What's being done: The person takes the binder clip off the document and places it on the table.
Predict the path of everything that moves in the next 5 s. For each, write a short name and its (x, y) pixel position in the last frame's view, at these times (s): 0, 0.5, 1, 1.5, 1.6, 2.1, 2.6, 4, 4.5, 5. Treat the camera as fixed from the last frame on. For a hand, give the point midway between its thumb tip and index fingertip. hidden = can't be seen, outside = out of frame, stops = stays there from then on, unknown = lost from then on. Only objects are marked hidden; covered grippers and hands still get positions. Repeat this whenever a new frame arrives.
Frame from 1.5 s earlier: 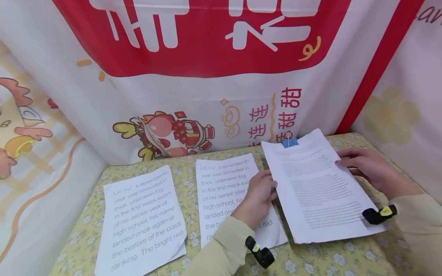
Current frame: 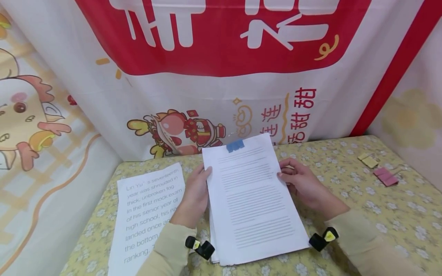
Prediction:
white printed document with small text: (253, 199) (251, 203) (253, 205) (257, 207) (258, 209) (259, 211) (259, 210) (268, 202) (293, 196) hidden
blue binder clip: (235, 146) (237, 149) (237, 149) (241, 152) (242, 151) (245, 152) (246, 144) (357, 170) (397, 189) hidden
left hand: (208, 163) (207, 164) (209, 165) (210, 166) (210, 166) (213, 166) (213, 165) (222, 159) (245, 154) unknown
right hand: (273, 170) (272, 178) (275, 170) (240, 141) (238, 141) (238, 141) (241, 132) (359, 157) (403, 174) unknown

